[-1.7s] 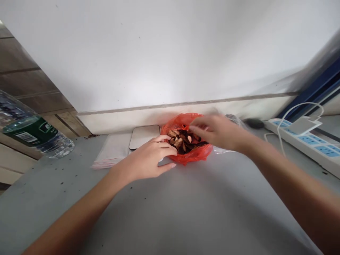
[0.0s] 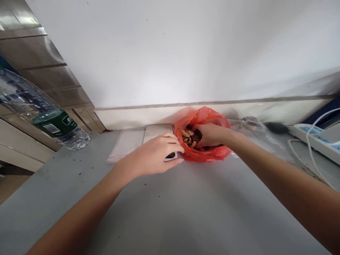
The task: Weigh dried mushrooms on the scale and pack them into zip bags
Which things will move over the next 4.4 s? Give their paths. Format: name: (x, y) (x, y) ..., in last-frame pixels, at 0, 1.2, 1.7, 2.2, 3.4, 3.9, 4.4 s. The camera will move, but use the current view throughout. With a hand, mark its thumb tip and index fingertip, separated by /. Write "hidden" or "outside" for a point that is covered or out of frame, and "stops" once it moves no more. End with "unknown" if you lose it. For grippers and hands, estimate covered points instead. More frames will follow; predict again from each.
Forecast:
handful of dried mushrooms: hidden hidden (206, 130) hidden (158, 133) (159, 136) (159, 136)
left hand: (183, 159)/(185, 163) (177, 157)/(177, 162) (173, 154)/(175, 160) (165, 152)/(168, 152) (136, 145)/(141, 137) (136, 146)/(141, 140) (139, 148)/(142, 141)
right hand: (198, 145)/(195, 141) (203, 142)/(200, 143) (205, 134)/(211, 135) unknown

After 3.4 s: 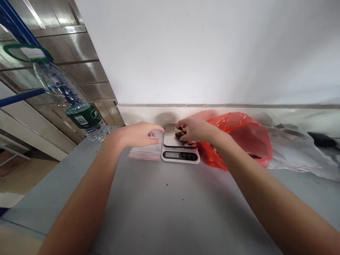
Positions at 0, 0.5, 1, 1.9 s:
right hand: (186, 141)/(178, 136) (206, 134)/(211, 135) (219, 145)/(222, 141) (226, 135)/(238, 130)

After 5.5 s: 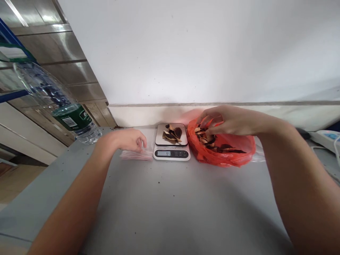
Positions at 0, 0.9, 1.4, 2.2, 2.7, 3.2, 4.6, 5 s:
left hand: (139, 151)/(144, 151) (169, 127)/(170, 131) (175, 127)/(176, 130) (173, 140)/(177, 144) (170, 140)/(176, 144) (174, 144)/(180, 149) (176, 138)/(176, 144) (164, 132)/(165, 138)
right hand: (208, 134)/(198, 130) (172, 126)/(175, 123) (180, 129)/(176, 126) (193, 127)/(193, 130) (190, 130)/(193, 132) (192, 132)/(196, 133) unknown

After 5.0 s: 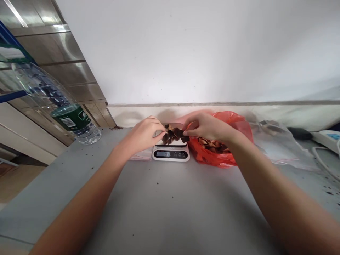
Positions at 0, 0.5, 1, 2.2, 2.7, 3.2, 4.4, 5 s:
left hand: (163, 132)/(164, 138) (165, 138)/(168, 138) (142, 147)/(143, 147) (133, 153)/(139, 148) (135, 154)/(140, 149) (133, 153)/(140, 153) (158, 125)/(155, 114) (162, 149)/(158, 118)
right hand: (186, 134)/(185, 135) (186, 135)/(184, 135) (184, 130)/(188, 134) (177, 142)/(169, 143) (170, 146)/(170, 151) (206, 131)/(224, 128) (163, 134)/(162, 137) (158, 120)/(167, 130)

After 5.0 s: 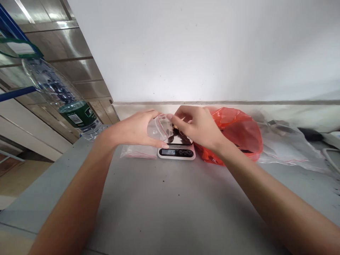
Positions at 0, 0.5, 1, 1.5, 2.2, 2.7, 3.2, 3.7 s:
handful of dried mushrooms: (177, 133) (175, 130) (174, 130) (176, 132) (176, 132) (169, 132) (171, 134) (173, 130)
clear zip bag with red seal: (155, 133) (145, 137) (145, 138) (146, 138) (146, 140) (146, 140) (141, 137) (143, 140)
left hand: (169, 147)/(164, 116) (156, 147)/(151, 126) (154, 147)/(151, 133) (154, 148)/(152, 134) (162, 149)/(157, 136) (174, 140)/(167, 129) (162, 137)/(155, 127) (162, 143)/(156, 132)
right hand: (166, 118)/(174, 128) (167, 139)/(175, 122) (165, 139)/(171, 126) (178, 136)/(173, 137) (182, 129)/(176, 129) (166, 129)/(158, 130) (169, 132)/(166, 121) (174, 128)/(169, 130)

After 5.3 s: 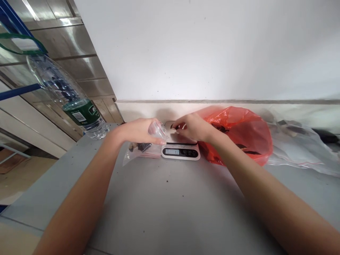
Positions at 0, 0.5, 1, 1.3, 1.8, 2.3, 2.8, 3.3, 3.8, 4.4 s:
handful of dried mushrooms: (142, 147) (156, 142) (189, 138) (196, 147) (195, 140) (192, 144) (191, 143) (195, 146) (197, 145) (189, 141)
clear zip bag with red seal: (147, 140) (159, 131) (194, 121) (199, 127) (199, 124) (195, 130) (194, 131) (197, 133) (195, 134) (192, 129)
left hand: (166, 146)/(162, 134) (180, 127)/(178, 115) (200, 113)/(189, 113) (198, 103)/(185, 111) (186, 104)/(179, 111) (191, 109)/(184, 114) (192, 110)/(188, 116) (193, 112)/(193, 120) (195, 116)/(196, 123) (184, 108)/(186, 115)
right hand: (180, 131)/(170, 134) (179, 122)/(172, 116) (207, 111)/(227, 111) (215, 112)/(217, 100) (220, 106)/(241, 109) (215, 117)/(233, 123) (212, 116)/(227, 122) (206, 119)/(221, 123) (199, 119)/(205, 126) (206, 117)/(213, 126)

